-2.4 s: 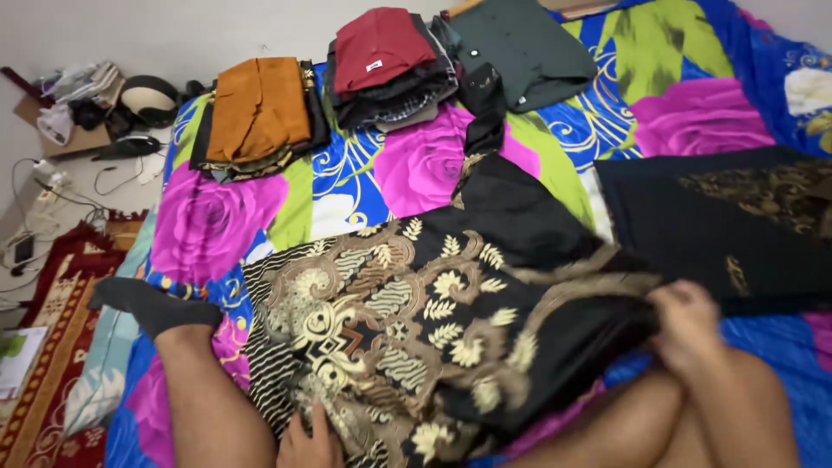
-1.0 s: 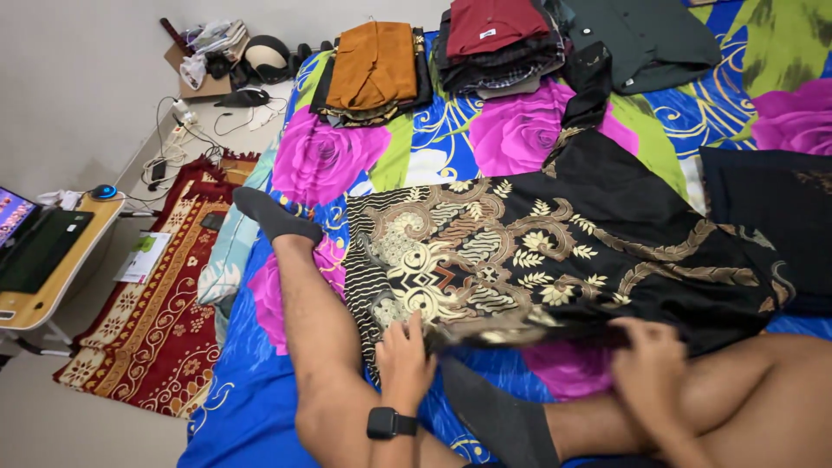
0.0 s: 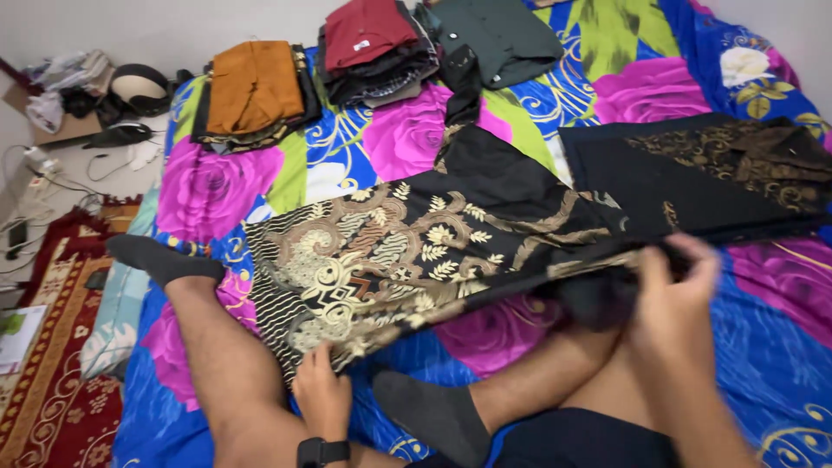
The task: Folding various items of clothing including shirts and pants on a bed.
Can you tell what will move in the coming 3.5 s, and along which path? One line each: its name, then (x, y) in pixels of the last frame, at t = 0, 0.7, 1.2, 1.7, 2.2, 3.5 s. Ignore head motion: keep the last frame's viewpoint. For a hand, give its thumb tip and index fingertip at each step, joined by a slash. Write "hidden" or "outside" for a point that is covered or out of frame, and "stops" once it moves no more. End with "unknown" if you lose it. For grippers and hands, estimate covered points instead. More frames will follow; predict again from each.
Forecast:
black and gold batik shirt: (449, 254) (475, 260) (459, 295) (462, 279) (452, 283) (447, 285)
left hand: (333, 375)/(329, 346) (313, 373)/(313, 345) (333, 364)/(322, 340) (294, 323)/(277, 334) (265, 319)/(253, 324) (278, 323)/(252, 337)

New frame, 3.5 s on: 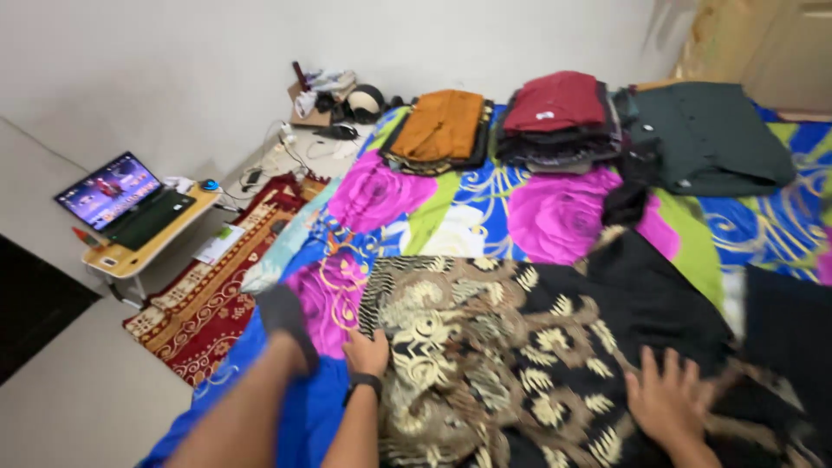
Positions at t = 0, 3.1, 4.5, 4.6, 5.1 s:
black and gold batik shirt: (546, 383) (540, 409) (542, 381) (543, 379) (534, 360)
left hand: (379, 329)/(354, 329) (492, 304)/(490, 304) (417, 287)/(403, 266) (455, 289)/(447, 264) (464, 290)/(458, 266)
right hand: (627, 377)/(646, 348) (712, 367)/(710, 372) (718, 335)/(731, 350) (715, 337)/(729, 348) (529, 329)/(537, 306)

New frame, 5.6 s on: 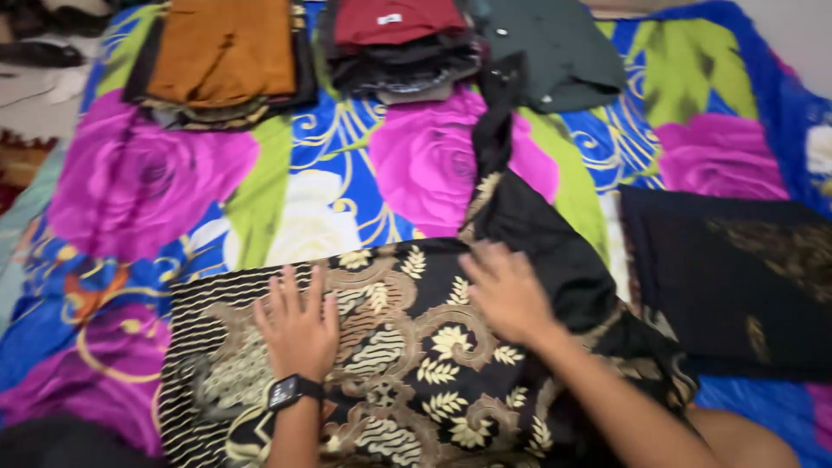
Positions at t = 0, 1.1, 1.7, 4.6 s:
black and gold batik shirt: (435, 371) (445, 372) (456, 385) (461, 347)
left hand: (333, 300)/(318, 267) (331, 299)/(316, 269) (352, 310)/(343, 278) (263, 436)/(209, 441)
right hand: (470, 292)/(467, 256) (595, 249)/(610, 226) (370, 320)/(371, 280) (584, 351)/(599, 332)

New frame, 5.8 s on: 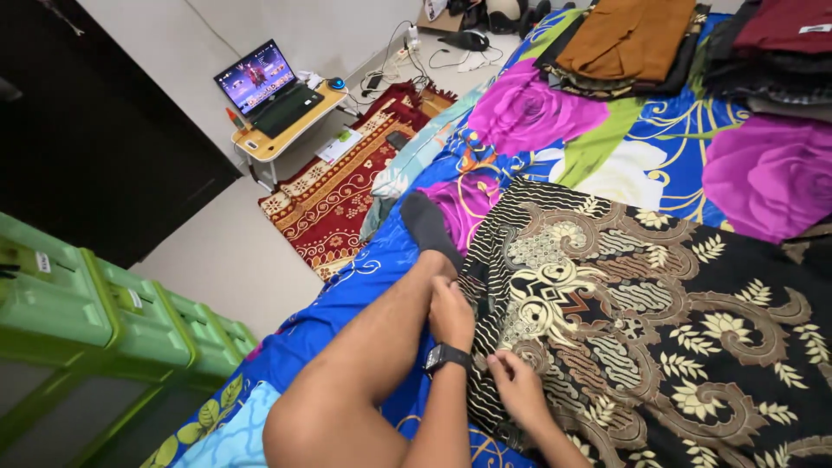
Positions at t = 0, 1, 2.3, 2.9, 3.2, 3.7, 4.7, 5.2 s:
black and gold batik shirt: (689, 358) (692, 369) (698, 373) (689, 365) (671, 362) (658, 358) (661, 362) (661, 364)
left hand: (453, 283)/(447, 280) (537, 278)/(530, 248) (607, 268)/(613, 237) (646, 296)/(651, 269) (506, 264)/(494, 237) (592, 341)/(583, 289) (576, 325)/(570, 289) (573, 324)/(569, 288)
right hand: (490, 360)/(491, 360) (734, 357)/(761, 319) (761, 320)/(776, 282) (687, 303)/(706, 272) outside (747, 409)/(794, 360) outside outside

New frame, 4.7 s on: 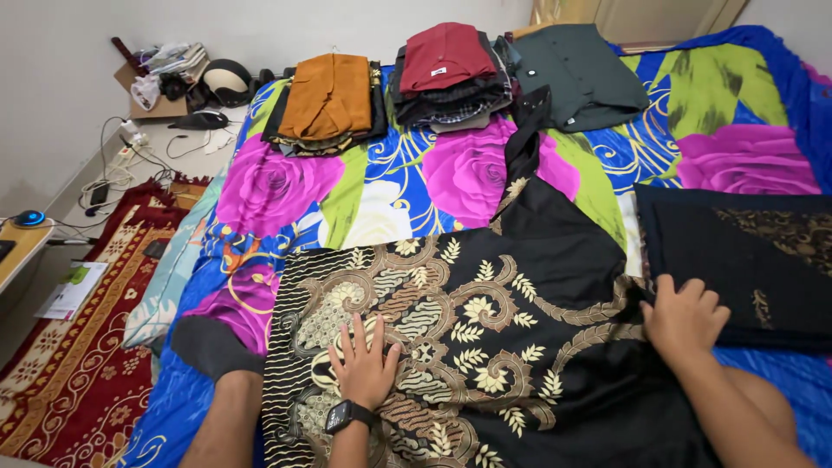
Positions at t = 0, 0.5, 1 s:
right hand: (644, 306)/(665, 288) (648, 307)/(660, 277) (558, 325)/(573, 279)

